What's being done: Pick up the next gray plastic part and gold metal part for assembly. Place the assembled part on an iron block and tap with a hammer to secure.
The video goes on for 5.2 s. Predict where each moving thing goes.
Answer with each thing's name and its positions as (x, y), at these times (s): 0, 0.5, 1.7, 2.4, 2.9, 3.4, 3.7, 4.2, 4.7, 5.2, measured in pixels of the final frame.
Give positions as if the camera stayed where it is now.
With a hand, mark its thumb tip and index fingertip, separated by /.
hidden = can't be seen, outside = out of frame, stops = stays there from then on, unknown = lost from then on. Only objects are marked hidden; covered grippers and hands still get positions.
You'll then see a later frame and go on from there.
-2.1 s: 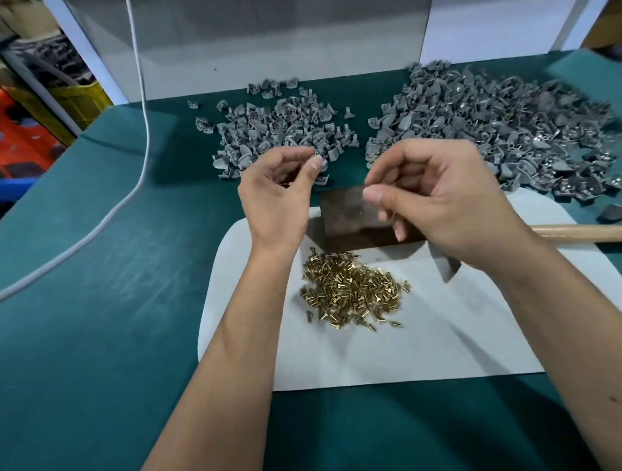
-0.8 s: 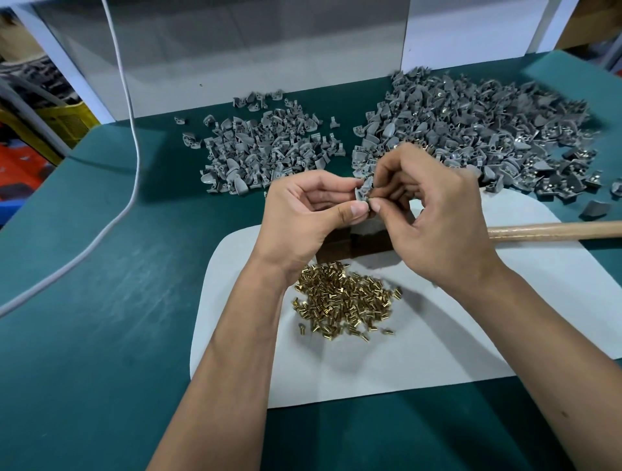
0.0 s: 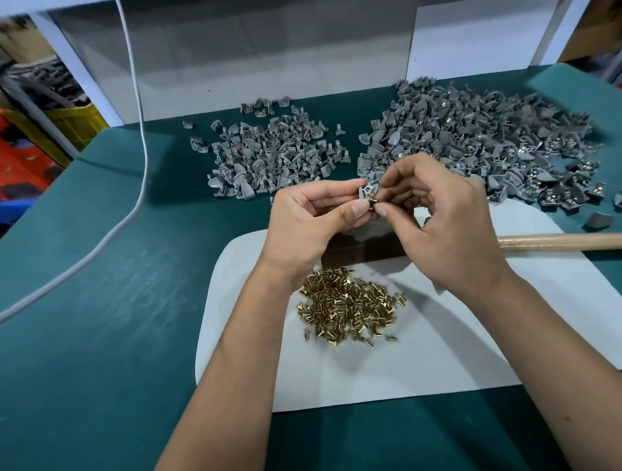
wooden-handled hammer: (515, 243) (515, 243) (515, 243) (458, 248) (391, 162) (386, 167) (400, 146) (384, 176) (377, 185) (420, 157)
gray plastic part: (367, 192) (376, 188) (376, 192) (362, 215) (364, 217) (364, 217) (365, 215) (363, 218) (364, 219) (358, 208)
small gold rivet: (373, 202) (378, 195) (378, 198) (361, 214) (363, 216) (362, 215) (363, 214) (362, 216) (359, 210) (357, 204)
left hand: (362, 211)/(363, 186) (376, 212)/(367, 182) (373, 217)/(373, 186) (354, 222)/(351, 214) (353, 224)/(353, 221) (354, 223)/(354, 219) (354, 222)/(355, 219) (354, 223)/(354, 220) (354, 224)/(353, 220) (346, 213)/(351, 217)
right hand: (381, 203)/(386, 184) (392, 183)/(392, 185) (396, 198)/(389, 196) (452, 251)/(454, 243) (390, 167)/(412, 192) (385, 168)/(391, 178) (393, 159)/(401, 169) (387, 171)/(401, 183) (376, 183)/(388, 190) (423, 162)/(427, 182)

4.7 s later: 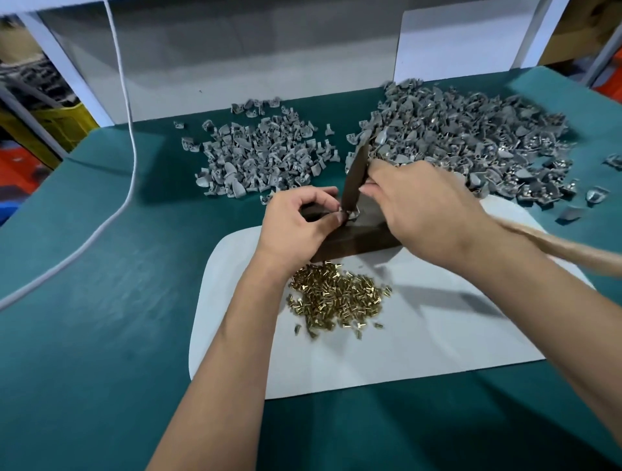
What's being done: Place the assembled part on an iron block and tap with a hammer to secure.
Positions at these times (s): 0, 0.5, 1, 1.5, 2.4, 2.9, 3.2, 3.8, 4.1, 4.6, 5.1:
wooden-handled hammer: (358, 177) (398, 152) (369, 169) (359, 174) (370, 159) (358, 164) (348, 182) (377, 146) (377, 169) (360, 147) (359, 174)
gray plastic part: (351, 214) (345, 203) (345, 209) (346, 214) (341, 214) (338, 215) (336, 216) (349, 216) stops
left hand: (341, 219)/(341, 215) (334, 208)/(339, 211) (333, 206)/(335, 209) (338, 208)/(340, 205) (335, 209)/(335, 205) (333, 210)/(334, 205) (331, 209)/(334, 202) (345, 204)/(344, 188) (340, 212)/(342, 209) stops
right hand: (361, 178)/(373, 185) (405, 158)/(411, 177) (376, 177)/(385, 193) (365, 181)/(376, 191) (374, 170)/(381, 182) (364, 172)/(373, 181) (358, 181)/(367, 188) (384, 160)/(384, 163) (384, 183)/(392, 191) (370, 157)/(374, 157) (369, 176)/(374, 179)

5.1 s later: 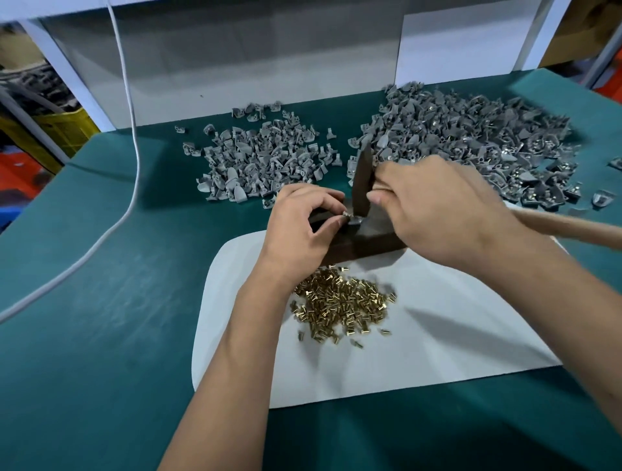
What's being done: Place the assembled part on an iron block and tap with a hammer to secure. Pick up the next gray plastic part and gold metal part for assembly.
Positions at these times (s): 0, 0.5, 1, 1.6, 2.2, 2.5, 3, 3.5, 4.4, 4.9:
wooden-handled hammer: (363, 182) (402, 175) (438, 247) (500, 249) stops
dark iron block: (363, 236) (363, 236) (363, 236) (365, 226) (362, 226) (357, 238) (363, 248) stops
gray plastic part: hidden hidden hidden hidden hidden hidden hidden (293, 214) (348, 207) (353, 205)
left hand: (340, 218)/(342, 215) (338, 216)/(343, 217) (343, 220)/(346, 222) (329, 189)/(330, 194) (310, 181)/(317, 194) (299, 178)/(314, 195) (294, 219)/(298, 193) (292, 218)/(294, 209) (356, 220)/(351, 183) (361, 222)/(349, 187)
right hand: (372, 182)/(377, 185) (402, 190)/(405, 189) (431, 236)/(439, 230) (369, 197)/(390, 208) (372, 170)/(398, 199) (376, 173)/(395, 204) (287, 286)/(294, 282) (297, 305)/(300, 309) (362, 202)/(362, 186) (366, 201)/(371, 188)

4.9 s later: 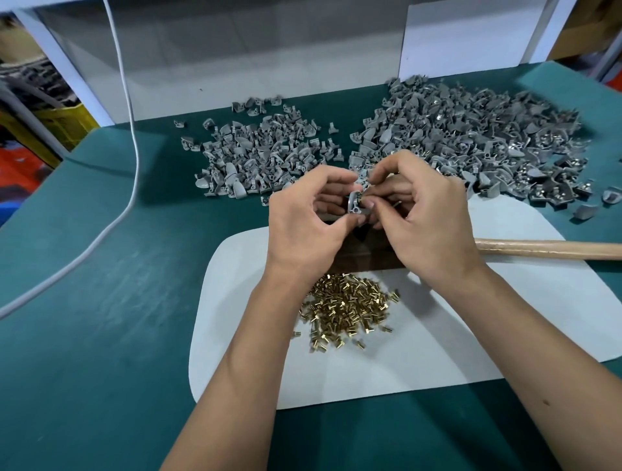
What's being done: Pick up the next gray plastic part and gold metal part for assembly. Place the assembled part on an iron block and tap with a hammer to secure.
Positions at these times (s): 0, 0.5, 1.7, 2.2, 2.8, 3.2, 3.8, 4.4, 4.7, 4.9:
wooden-handled hammer: (505, 249) (505, 249) (505, 249) (505, 249) (505, 249) (451, 246) (386, 171) (379, 135) (378, 136) (357, 175)
gray plastic part: (355, 202) (357, 206) (350, 205) (349, 202) (347, 205) (348, 218) stops
small gold rivet: (360, 198) hidden (357, 208) (355, 211) (351, 214) (349, 216) stops
left hand: (363, 220)/(351, 183) (363, 224)/(355, 195) (354, 219)/(346, 196) (354, 219)/(345, 187) (353, 221)/(346, 197) (349, 221)/(345, 210) (344, 226)/(342, 222) stops
right hand: (368, 197)/(374, 184) (369, 207)/(369, 189) (368, 201)/(363, 198) (364, 200)/(362, 199) (360, 203)/(356, 206) (453, 254)/(454, 245) (392, 179)/(409, 201) (375, 158)/(380, 163) (373, 158)/(378, 166) (367, 169)/(372, 172)

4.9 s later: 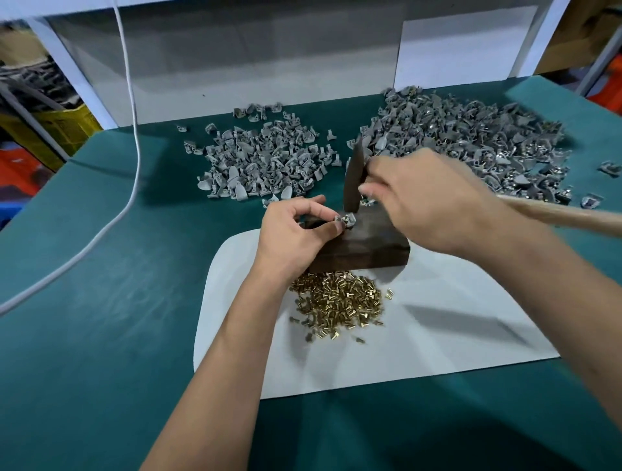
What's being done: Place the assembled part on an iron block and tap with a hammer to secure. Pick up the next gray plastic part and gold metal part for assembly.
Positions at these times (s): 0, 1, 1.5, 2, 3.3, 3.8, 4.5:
wooden-handled hammer: (355, 178) (360, 154) (421, 198) (485, 248) stops
gray plastic part: hidden hidden hidden hidden (284, 213) (285, 196) (299, 192)
left hand: (345, 227)/(343, 221) (345, 225)/(342, 219) (337, 219)/(341, 218) (337, 218)/(343, 215) (285, 211)/(279, 204) (283, 200)/(281, 203) (303, 197)/(292, 190)
right hand: (364, 173)/(369, 176) (362, 166)/(371, 169) (420, 209)/(426, 206) (352, 219)/(347, 203) (294, 332)/(288, 328) (307, 313)/(311, 307) (320, 291)/(328, 296)

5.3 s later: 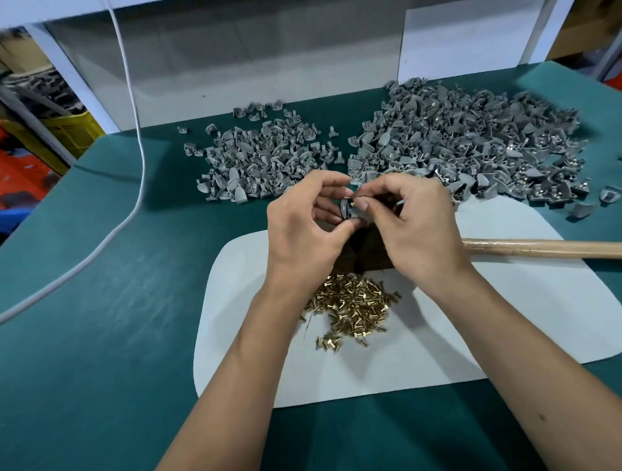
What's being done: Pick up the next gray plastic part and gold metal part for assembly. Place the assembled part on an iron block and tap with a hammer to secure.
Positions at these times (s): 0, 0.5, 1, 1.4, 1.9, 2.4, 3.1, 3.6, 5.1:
wooden-handled hammer: (501, 248) (501, 248) (501, 248) (501, 248) (501, 248) (501, 248) (501, 248) (440, 246) (367, 170)
gray plastic part: (347, 207) (347, 209) (345, 209) (344, 210) (350, 213) (353, 203) (353, 210) (356, 219) (356, 218)
small gold rivet: (352, 202) (351, 207) hidden hidden hidden (358, 202) (357, 211) (354, 217) (355, 217)
left hand: (360, 220)/(347, 181) (344, 218)/(346, 195) (337, 218)/(355, 200) (361, 222)/(342, 182) (362, 221)/(337, 178) (357, 222)/(350, 195) (355, 229)/(352, 205) (346, 221)/(343, 219) (348, 225)/(346, 223)
right hand: (360, 200)/(354, 194) (358, 203)/(350, 200) (379, 222)/(366, 220) (366, 208)/(360, 198) (363, 205)/(362, 204) (366, 198)/(359, 195) (366, 208)/(359, 206) (428, 223)/(426, 229) (377, 168)/(386, 178)

